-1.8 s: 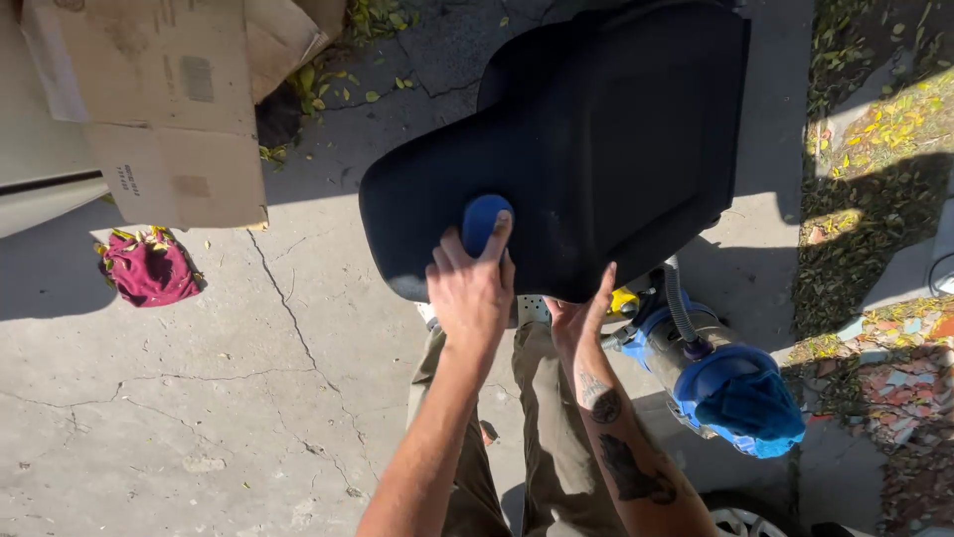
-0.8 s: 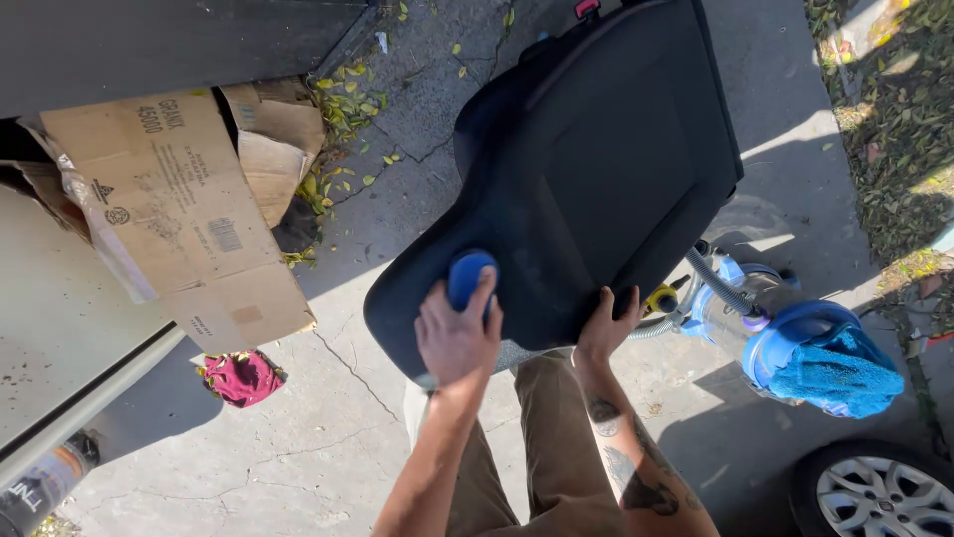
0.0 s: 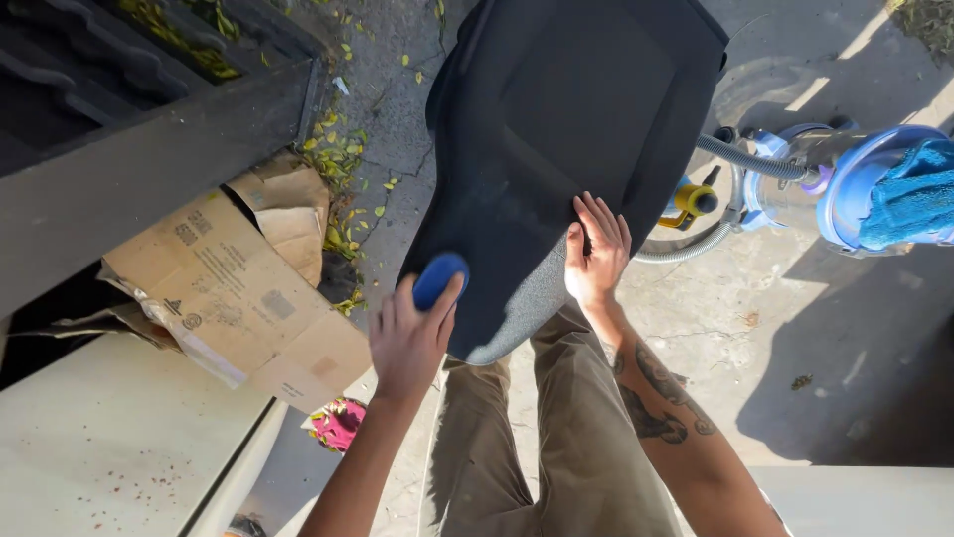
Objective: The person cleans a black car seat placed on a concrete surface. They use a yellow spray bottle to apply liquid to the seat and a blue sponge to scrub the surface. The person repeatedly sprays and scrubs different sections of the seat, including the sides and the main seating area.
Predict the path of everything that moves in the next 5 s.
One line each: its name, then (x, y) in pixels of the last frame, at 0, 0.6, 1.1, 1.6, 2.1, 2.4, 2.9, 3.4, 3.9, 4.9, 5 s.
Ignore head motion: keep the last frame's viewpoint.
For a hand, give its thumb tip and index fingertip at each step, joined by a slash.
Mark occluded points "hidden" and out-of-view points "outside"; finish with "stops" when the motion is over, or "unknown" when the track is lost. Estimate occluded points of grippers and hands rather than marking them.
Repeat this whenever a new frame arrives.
blue oval scrub brush: (438, 282) (429, 307) (429, 313) (449, 335) (490, 310) (487, 369) (472, 393) (448, 400) (451, 406) (557, 412) (580, 405)
left hand: (453, 301)/(461, 275) (440, 327)/(455, 304) (429, 334)/(450, 318) (422, 332)/(476, 343) (479, 312)/(506, 315) (472, 370)/(509, 374) (454, 395)/(495, 404) (434, 407)/(478, 419) (450, 418)/(484, 423) (563, 441)/(580, 412) (588, 432)/(603, 401)
right hand: (570, 221)/(570, 199) (562, 298)/(560, 230) (564, 304)/(568, 218) (562, 308)/(566, 218) (566, 314)/(557, 220) (556, 306)/(555, 218) (548, 302)/(547, 218) (543, 299)/(535, 222) (539, 304)/(529, 229) (638, 208)/(673, 204) (619, 223)/(648, 231)

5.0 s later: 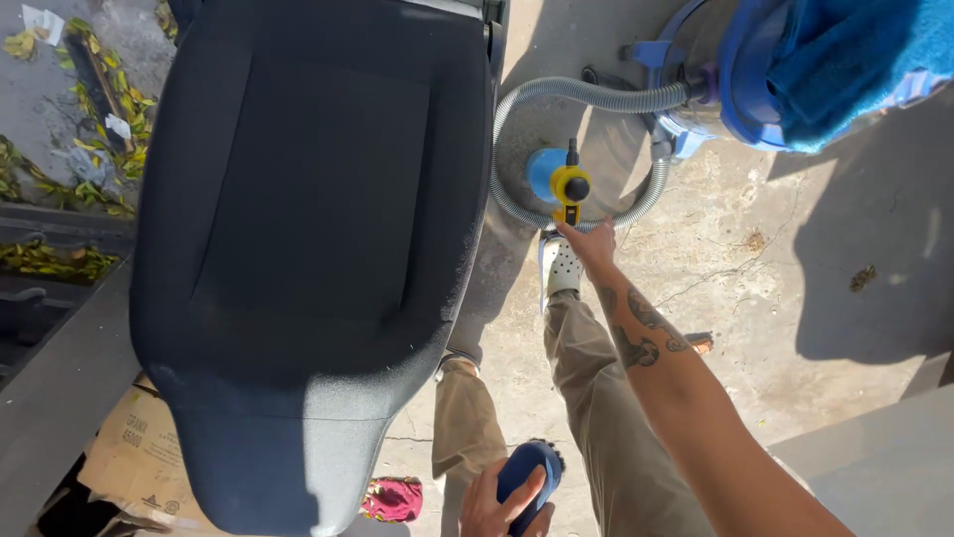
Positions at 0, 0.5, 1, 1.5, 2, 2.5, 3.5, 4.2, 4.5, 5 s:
blue oval scrub brush: (526, 480) (524, 418) (529, 370) (668, 310) (811, 171) (809, 170) (803, 178) stops
yellow and blue pump spray bottle: (562, 180) (566, 202) (477, 275) (493, 193) outside outside outside outside outside outside
left hand: (546, 508)/(547, 473) (555, 441)/(539, 403) (555, 389)/(537, 349) (705, 319)/(669, 284) (869, 163)/(809, 138) (865, 169)/(807, 141) (860, 175)/(798, 148) (852, 176)/(794, 155) stops
right hand: (556, 225)/(602, 217) (592, 235)/(599, 240) (683, 260)/(664, 253) (663, 140)/(609, 135) outside outside outside outside outside outside

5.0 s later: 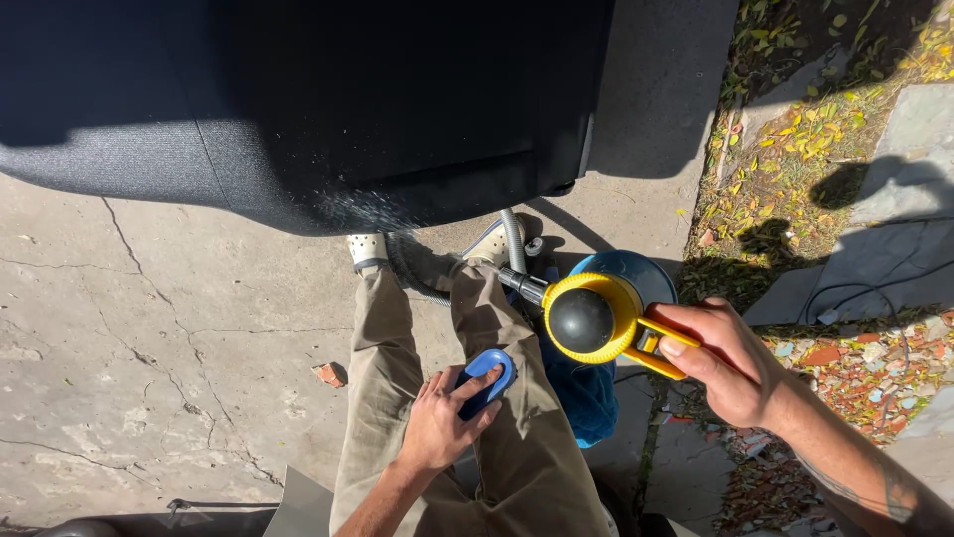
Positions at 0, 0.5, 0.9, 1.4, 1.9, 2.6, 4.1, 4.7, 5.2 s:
blue oval scrub brush: (483, 383) (486, 381) (486, 380) (486, 381) (478, 378) (388, 331) (480, 24) (336, 110) (218, 129)
yellow and blue pump spray bottle: (601, 310) (696, 290) (735, 310) (659, 370) (730, 346) (585, 405) (563, 185) (564, 195) (564, 195)
left hand: (495, 408)/(495, 371) (498, 408)/(501, 370) (498, 407)/(500, 369) (496, 409)/(499, 371) (489, 405)/(493, 366) (396, 359)/(405, 318) (452, 44)/(490, 43) (299, 109)/(358, 134) (142, 103)/(238, 148)
right hand: (681, 350)/(654, 310) (747, 323)/(722, 329) (782, 342)/(763, 354) (738, 435)/(708, 418) (769, 392)/(757, 403) (646, 502)/(606, 492) (526, 166)/(562, 195) (490, 49)/(521, 35) (492, 25)/(510, 27)

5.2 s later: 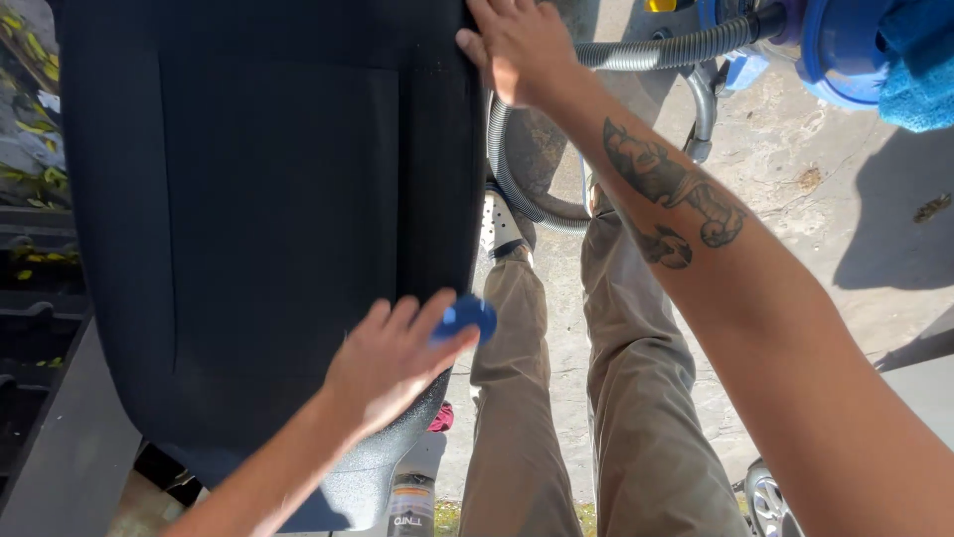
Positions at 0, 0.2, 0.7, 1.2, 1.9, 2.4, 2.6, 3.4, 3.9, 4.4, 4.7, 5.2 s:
blue oval scrub brush: (458, 321) (461, 296) (446, 254) (407, 207) (404, 188) (420, 120) (418, 253) (446, 118) (490, 176) (497, 231) (488, 126) (487, 183)
left hand: (433, 347)/(468, 320) (447, 317)/(472, 291) (440, 276)/(463, 253) (422, 228)/(422, 197) (419, 213)/(420, 176) (438, 148)/(433, 106) (436, 275)/(431, 239) (466, 149)/(465, 104) (478, 208)/(506, 171) (486, 249)/(507, 230) (485, 148)/(502, 115) (482, 211)/(504, 182)
right hand: (462, 31)/outside (473, 124)/(460, 73) (482, 114)/(476, 66) (488, 111)/(477, 66) (508, 102)/(501, 53) (512, 107)/(502, 57) (514, 104)/(505, 53) (526, 109)/(511, 52) (563, 78)/(505, 72) (593, 69)/(527, 55) (562, 83)/(501, 81) (517, 166)/(513, 134)

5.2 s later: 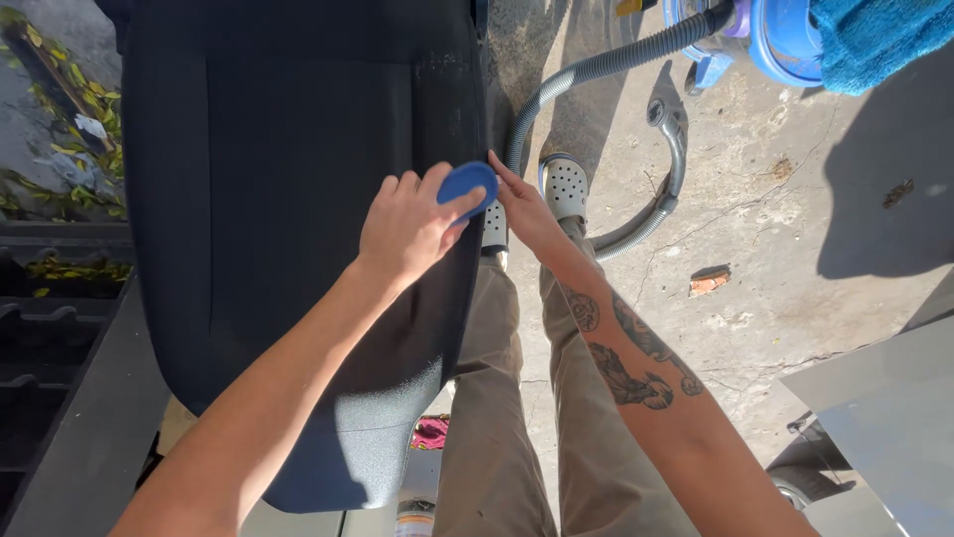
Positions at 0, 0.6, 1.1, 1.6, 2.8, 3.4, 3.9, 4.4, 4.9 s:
blue oval scrub brush: (462, 192) (437, 333) (430, 314) (410, 316) (470, 76) (495, 107) (460, 226) (405, 281) outside
left hand: (459, 219)/(477, 190) (434, 355)/(453, 330) (434, 338)/(447, 308) (420, 337)/(425, 306) (482, 106)/(486, 68) (484, 133)/(511, 100) (456, 252)/(479, 227) (408, 311)/(426, 281) (411, 24)/(406, 6)
right hand: (490, 176)/(485, 147) (506, 173)/(510, 141) (513, 157)/(521, 127) (517, 169)/(527, 139) (518, 188)/(520, 153) (517, 192)/(504, 164) (517, 182)/(499, 155) (507, 180)/(494, 146) (535, 171)/(523, 146)

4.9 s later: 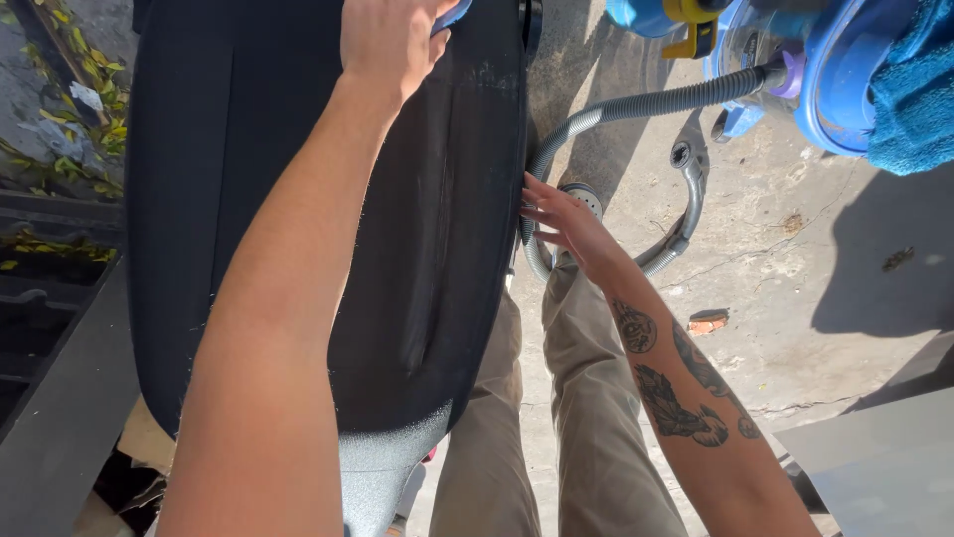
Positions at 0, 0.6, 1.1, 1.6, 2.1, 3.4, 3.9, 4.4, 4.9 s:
blue oval scrub brush: (450, 7) (543, 331) (481, 419) outside (321, 270) (389, 230) (392, 225) (363, 200) (326, 187)
yellow and blue pump spray bottle: (671, 9) outside (757, 56) (461, 138) (247, 205) (287, 71) (327, 21) outside outside
left hand: (434, 32)/(430, 14) (564, 363)/(554, 307) (589, 450)/(587, 398) outside/(358, 523) (332, 286)/(298, 252) (402, 258)/(366, 214) (404, 257)/(370, 211) (375, 235)/(341, 191) (342, 220)/(304, 180)
right hand: (543, 191)/(532, 164) (707, 50)/(725, 36) (814, 86)/(822, 49) (546, 154)/(520, 65) (239, 184)/(254, 144) outside/(250, 1) outside outside outside

